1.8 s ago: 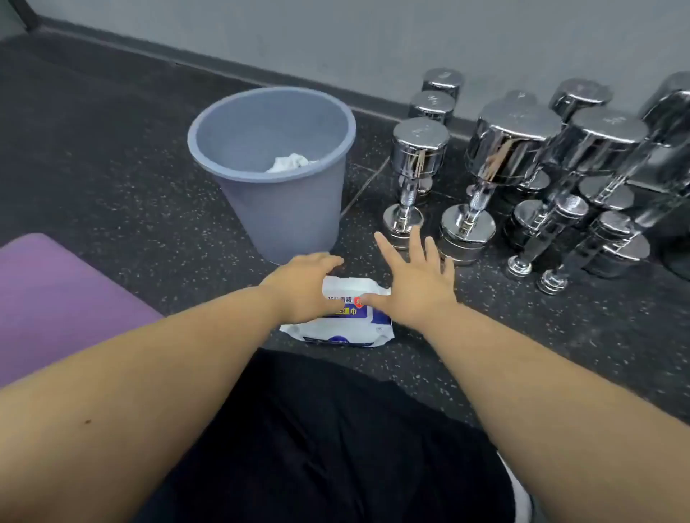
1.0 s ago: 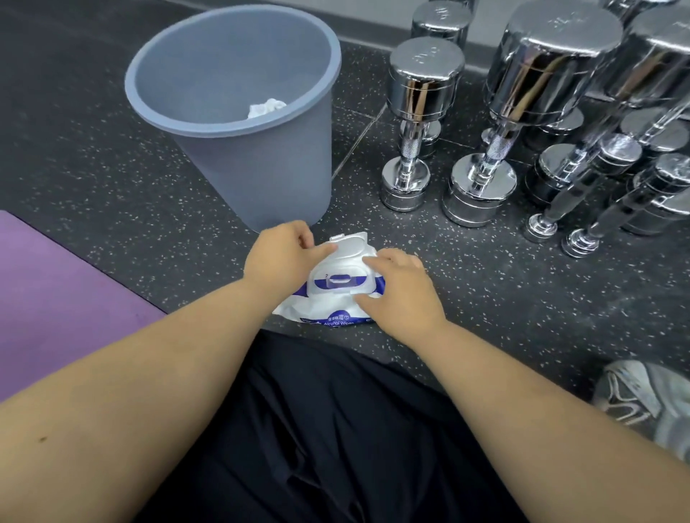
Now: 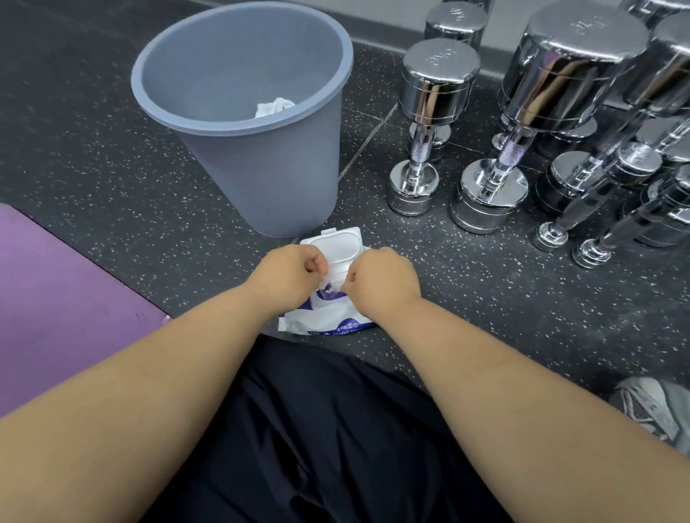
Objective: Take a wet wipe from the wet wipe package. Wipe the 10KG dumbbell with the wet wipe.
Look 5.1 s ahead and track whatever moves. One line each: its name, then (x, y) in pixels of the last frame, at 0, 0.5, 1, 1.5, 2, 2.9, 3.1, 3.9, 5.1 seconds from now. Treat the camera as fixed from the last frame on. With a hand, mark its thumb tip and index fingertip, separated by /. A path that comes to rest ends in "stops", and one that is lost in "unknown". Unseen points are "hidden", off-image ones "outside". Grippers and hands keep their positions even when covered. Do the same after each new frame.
white and blue wet wipe package: (333, 295) (330, 298) (332, 299) (337, 299) (339, 297) (353, 316) (353, 316) (344, 293) (396, 371)
white wet wipe: (337, 285) (332, 279) (342, 275) (368, 275) (403, 335) (399, 281) (393, 272) (413, 273) (600, 302)
left hand: (314, 275)/(326, 278) (312, 273)/(321, 276) (311, 270)/(319, 276) (311, 268)/(321, 277) (334, 282)/(335, 269) (374, 252)/(381, 253) (359, 247)/(370, 244) (321, 273)/(310, 227) (586, 276)/(553, 282)
right hand: (348, 274)/(351, 278) (348, 282)/(362, 291) (346, 279)/(353, 266) (389, 248)/(377, 233) (349, 286)/(357, 287) (419, 252)/(409, 254) (408, 269)/(404, 269) (422, 267)/(413, 253) (581, 278)/(576, 266)

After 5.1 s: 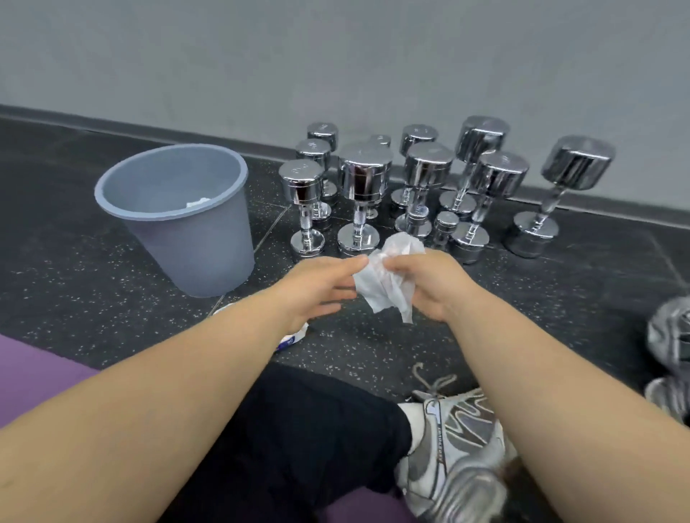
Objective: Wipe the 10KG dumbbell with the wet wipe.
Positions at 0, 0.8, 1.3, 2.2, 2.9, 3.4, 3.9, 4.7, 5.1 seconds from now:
white wet wipe: (388, 277) outside (678, 166) (610, 146) (612, 200) (630, 242) (641, 220) (579, 213) (614, 210)
chrome 10KG dumbbell: (553, 198) (553, 198) (553, 198) (564, 191) (565, 219) (572, 260) (568, 271) (564, 268) (567, 264)
left hand: (366, 260)/(363, 271) (649, 151)/(660, 148) (603, 140)/(615, 143) (579, 140)/(578, 159) (562, 181)/(585, 202) (576, 207)/(569, 232) (580, 207)/(580, 213) (546, 219)/(570, 220) (541, 213)/(562, 214)
right hand: (377, 267)/(382, 264) outside outside (621, 154)/(597, 153) (610, 208)/(592, 200) (650, 250)/(612, 254) (682, 210)/(646, 213) (604, 230)/(579, 213) (634, 218)/(624, 202)

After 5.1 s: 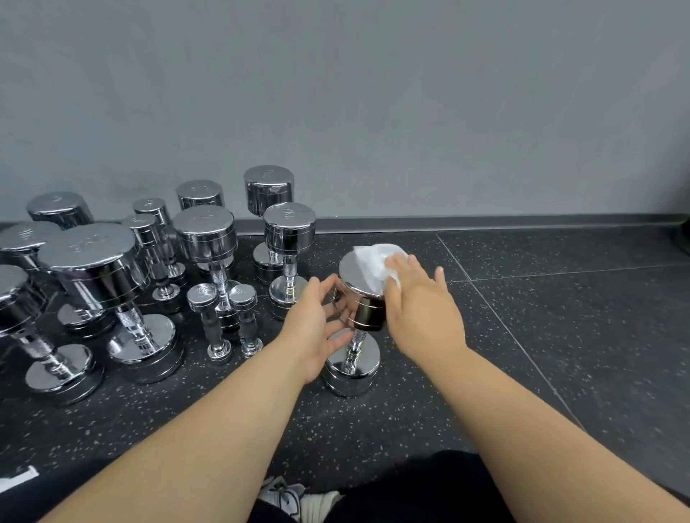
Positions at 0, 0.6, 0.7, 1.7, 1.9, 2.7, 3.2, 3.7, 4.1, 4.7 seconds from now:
white wet wipe: (378, 264) (345, 274) (379, 260) (396, 260) (397, 295) (411, 259) (393, 255) (404, 292) (387, 263) (357, 263)
left hand: (320, 279)/(341, 274) (288, 253)/(305, 265) (296, 254)/(310, 260) (336, 275)/(353, 273) (338, 277)/(353, 287) (331, 273)/(349, 272) (334, 225)/(345, 222) (324, 250)/(351, 258) (377, 220)/(390, 228) (376, 251)/(385, 263)
right hand: (392, 273)/(386, 252) (365, 286)/(349, 264) (392, 270)/(386, 248) (403, 268)/(398, 253) (387, 284)/(377, 284) (404, 270)/(383, 271) (397, 276)/(389, 280) (384, 278)/(377, 279) (396, 236)/(374, 250) (406, 271)/(397, 263)

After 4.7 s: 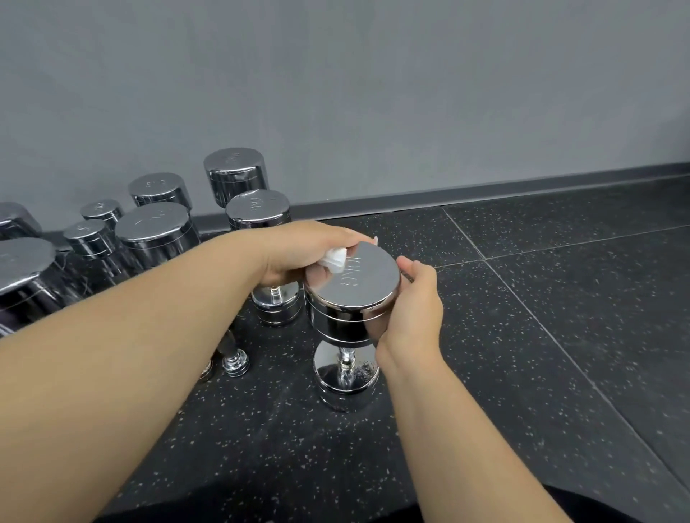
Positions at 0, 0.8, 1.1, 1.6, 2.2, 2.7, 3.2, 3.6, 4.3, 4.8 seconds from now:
white wet wipe: (335, 259) (307, 312) (306, 258) (328, 335) (323, 342) (381, 343) (388, 339) (397, 336) (356, 348) (336, 340)
chrome 10KG dumbbell: (349, 329) (348, 331) (346, 338) (346, 341) (345, 341) (347, 342) (346, 340) (346, 343) stops
left hand: (358, 243)/(371, 256) (302, 248)/(330, 265) (306, 252)/(340, 270) (310, 334)/(321, 326) (309, 341)/(320, 326) (324, 346)/(328, 344) (304, 333)/(321, 322) (305, 328)/(318, 324) (307, 326)/(325, 325) (314, 335)/(336, 354)
right hand: (399, 264)/(388, 254) (404, 269)/(388, 257) (393, 277)/(372, 279) (398, 282)/(364, 291) (385, 304)/(357, 299) (368, 354)/(366, 337) (383, 342)/(382, 326) (399, 323)/(387, 352) (367, 348)/(361, 356) (353, 334)/(362, 340)

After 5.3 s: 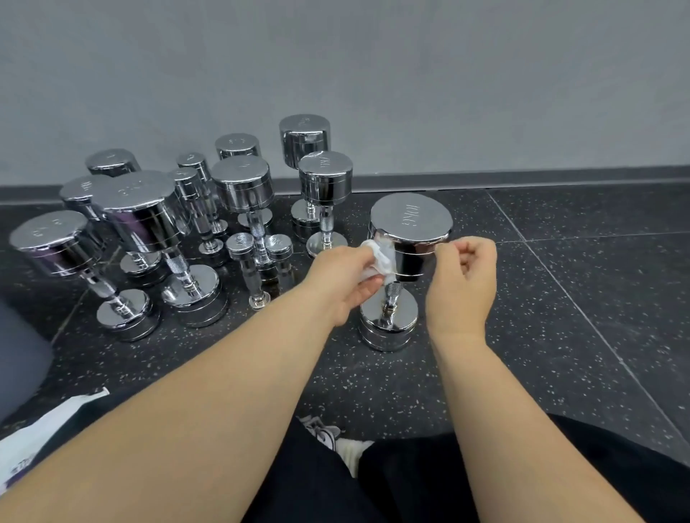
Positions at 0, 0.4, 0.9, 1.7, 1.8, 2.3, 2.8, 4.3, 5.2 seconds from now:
white wet wipe: (378, 260) (364, 246) (371, 205) (413, 194) (419, 203) (451, 252) (396, 282) (507, 209) (492, 271)
chrome 10KG dumbbell: (398, 276) (395, 274) (398, 272) (399, 268) (399, 268) (399, 272) (399, 274) (467, 269) (466, 288)
left hand: (373, 260)/(376, 256) (360, 252)/(380, 251) (376, 209)/(389, 222) (370, 194)/(389, 202) (371, 196)/(389, 207) (372, 216)/(382, 221) (360, 245)/(376, 250) (453, 278)/(444, 276) (443, 266)/(440, 264)
right hand: (439, 250)/(448, 247) (446, 223)/(441, 217) (451, 210)/(429, 218) (429, 190)/(401, 212) (431, 219)/(417, 223) (428, 271)/(422, 251) (415, 279)/(393, 275) (487, 232)/(481, 233) (473, 287)/(473, 282)

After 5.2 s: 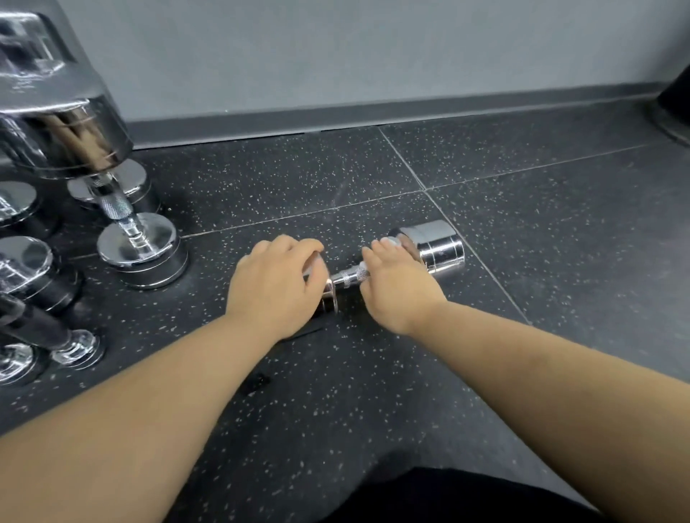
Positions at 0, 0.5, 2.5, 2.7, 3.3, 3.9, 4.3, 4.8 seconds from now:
white wet wipe: (388, 244) (333, 259) hidden (338, 208) (342, 216) (318, 201) (310, 197) (298, 191)
chrome 10KG dumbbell: (356, 275) (356, 255) (321, 196) (327, 202) (332, 207) stops
left hand: (317, 253)/(318, 246) (279, 210)/(286, 236) (265, 157)/(262, 188) (272, 171)/(274, 174) (277, 188)/(275, 179) (285, 215)/(281, 199) (280, 205)/(279, 180) (290, 264)/(257, 205)
right hand: (366, 271)/(367, 261) (353, 256)/(328, 254) unknown

